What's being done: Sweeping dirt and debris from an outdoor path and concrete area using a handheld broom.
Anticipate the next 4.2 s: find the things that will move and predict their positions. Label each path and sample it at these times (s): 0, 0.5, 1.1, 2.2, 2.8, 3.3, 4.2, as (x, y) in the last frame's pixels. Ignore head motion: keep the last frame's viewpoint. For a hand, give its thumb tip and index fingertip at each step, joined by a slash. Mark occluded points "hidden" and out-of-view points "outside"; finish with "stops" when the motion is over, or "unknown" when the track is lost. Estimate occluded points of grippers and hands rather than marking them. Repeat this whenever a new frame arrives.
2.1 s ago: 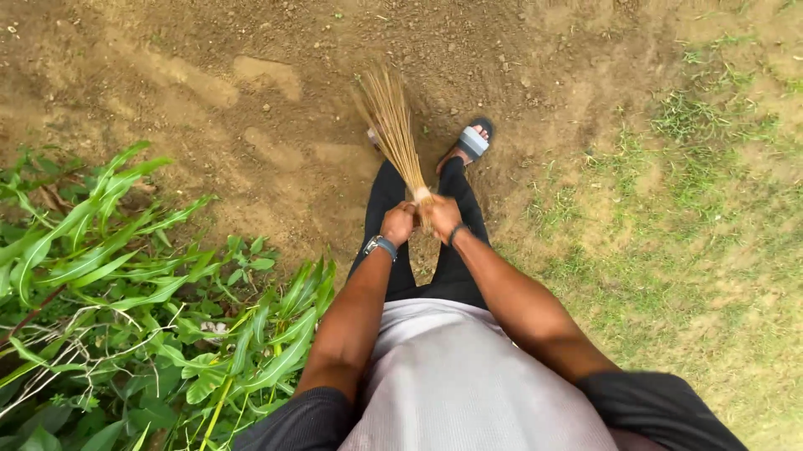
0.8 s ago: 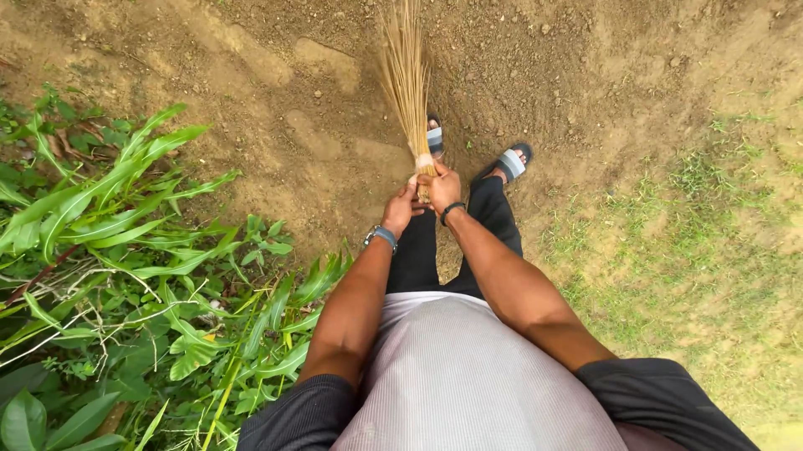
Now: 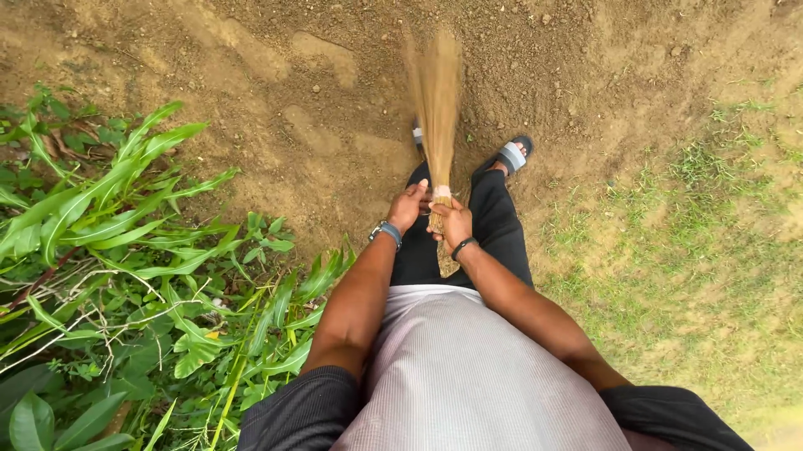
straw hand broom: (439, 153) (430, 150) (443, 64) (491, 76) (574, 126) (628, 116) (708, 48)
left hand: (423, 182)/(431, 189) (421, 185)/(428, 193) (415, 172)/(426, 178) (422, 168)/(430, 174) (462, 170)/(461, 176) (542, 182)/(536, 187) (622, 115)/(616, 119)
right hand: (432, 203)/(431, 196) (425, 208)/(429, 198) (436, 106)/(434, 108) (470, 103)/(470, 104) (546, 155)/(545, 157) (588, 180)/(597, 168) (655, 89)/(649, 102)

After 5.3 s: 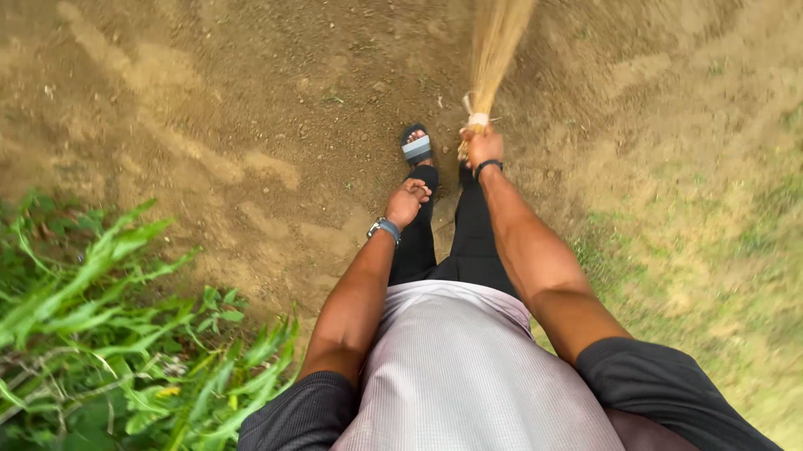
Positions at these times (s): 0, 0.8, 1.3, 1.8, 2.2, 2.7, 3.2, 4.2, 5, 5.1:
straw hand broom: (487, 81) (391, 90) (404, 128) (309, 123) (277, 118) (249, 124) (196, 118) outside outside outside
left hand: (424, 187)/(426, 185) (427, 142)/(431, 135) (423, 159)/(438, 150) (399, 177)/(409, 167) (332, 195)/(347, 185) (308, 196)/(321, 186) (244, 168)/(269, 159) (251, 33)/(267, 40) outside outside
right hand: (463, 129)/(467, 124) (411, 110)/(415, 118) (423, 130)/(418, 139) (339, 137)/(340, 143) (299, 125)/(302, 132) (261, 105)/(259, 114) (208, 100)/(207, 115) (292, 1)/(292, 7) outside outside

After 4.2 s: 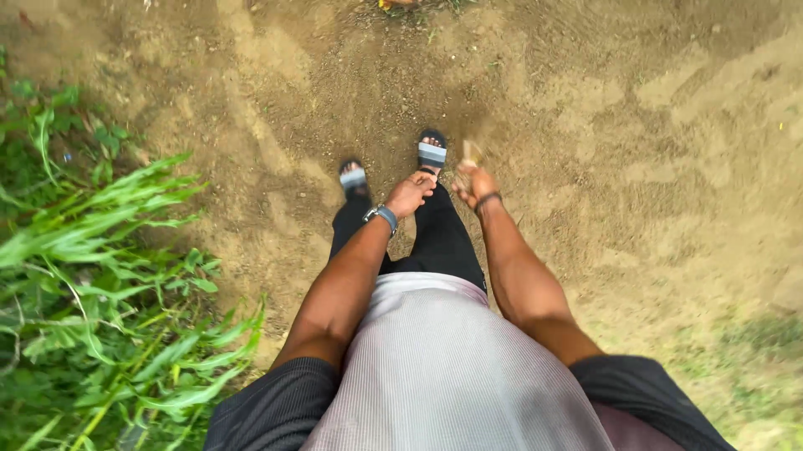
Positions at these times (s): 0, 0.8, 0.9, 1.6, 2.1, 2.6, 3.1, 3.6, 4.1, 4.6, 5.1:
straw hand broom: (470, 153) (482, 63) (466, 31) (483, 22) outside (632, 16) outside outside outside outside outside
left hand: (433, 178)/(435, 181) (404, 124)/(404, 125) (391, 109)/(389, 111) (370, 84)/(370, 84) (425, 66)/(425, 68) (580, 77)/(566, 102) outside outside outside outside outside
right hand: (467, 165)/(462, 166) (458, 101)/(460, 110) (456, 80)/(459, 83) (467, 91)/(486, 85) (461, 88)/(482, 75) (620, 127)/(630, 98) outside outside outside outside outside

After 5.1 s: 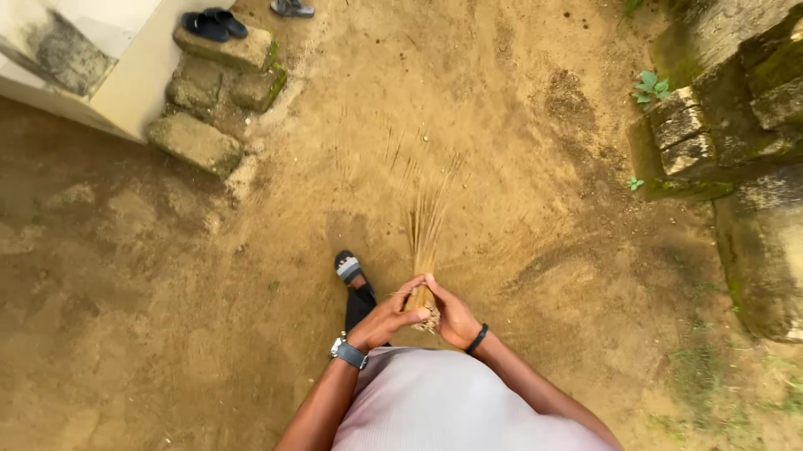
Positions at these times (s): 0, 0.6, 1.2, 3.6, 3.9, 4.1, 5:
straw hand broom: (424, 263) (396, 98) outside outside outside outside outside
left hand: (425, 314)/(424, 277) (395, 122)/(401, 116) (429, 5)/(423, 10) unknown
right hand: (434, 273)/(415, 279) (403, 113)/(387, 119) (429, 9)/(417, 27) outside outside outside outside

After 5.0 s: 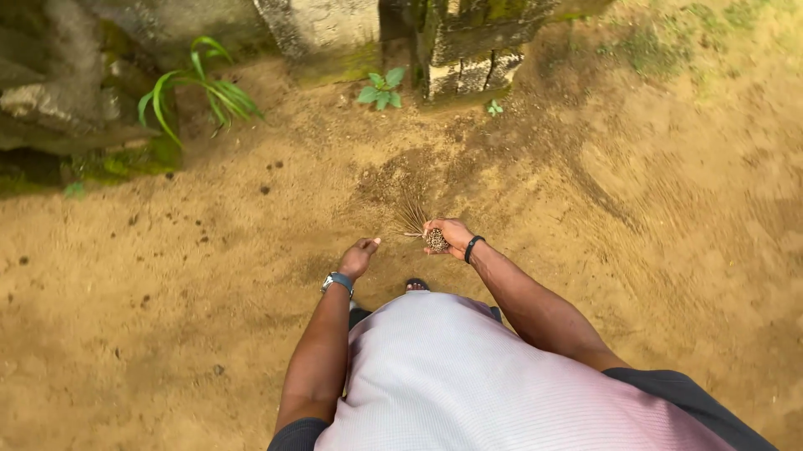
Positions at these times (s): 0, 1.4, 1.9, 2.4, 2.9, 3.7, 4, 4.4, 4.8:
straw hand broom: (425, 227) (191, 198) (32, 195) outside outside outside outside outside outside
left hand: (379, 239)/(376, 242) (182, 210)/(204, 204) (23, 207)/(48, 196) outside outside outside outside outside outside
right hand: (429, 223)/(424, 228) (174, 195)/(171, 195) (16, 188)/(15, 201) outside outside outside outside outside outside

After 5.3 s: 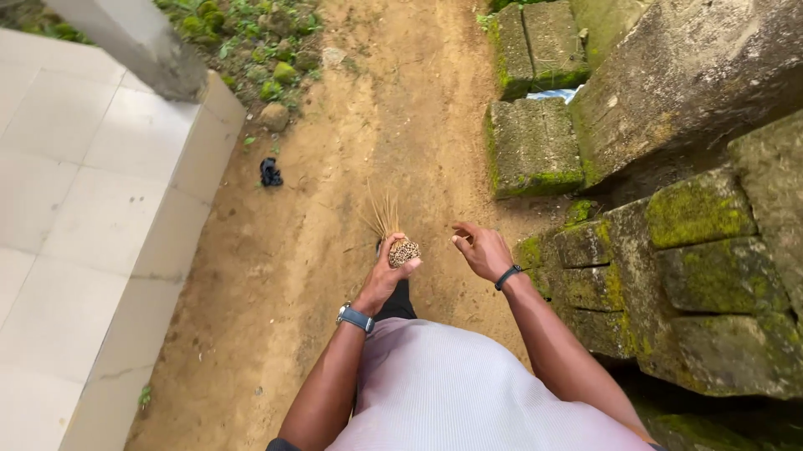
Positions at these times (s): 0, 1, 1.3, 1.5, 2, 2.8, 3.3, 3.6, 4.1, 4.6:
straw hand broom: (395, 238) outside outside outside outside outside outside outside outside outside
left hand: (415, 262)/(404, 235) (407, 10)/(405, 8) outside outside outside outside outside outside outside outside
right hand: (454, 238)/(454, 227) (448, 23)/(450, 21) outside outside outside outside outside outside outside outside

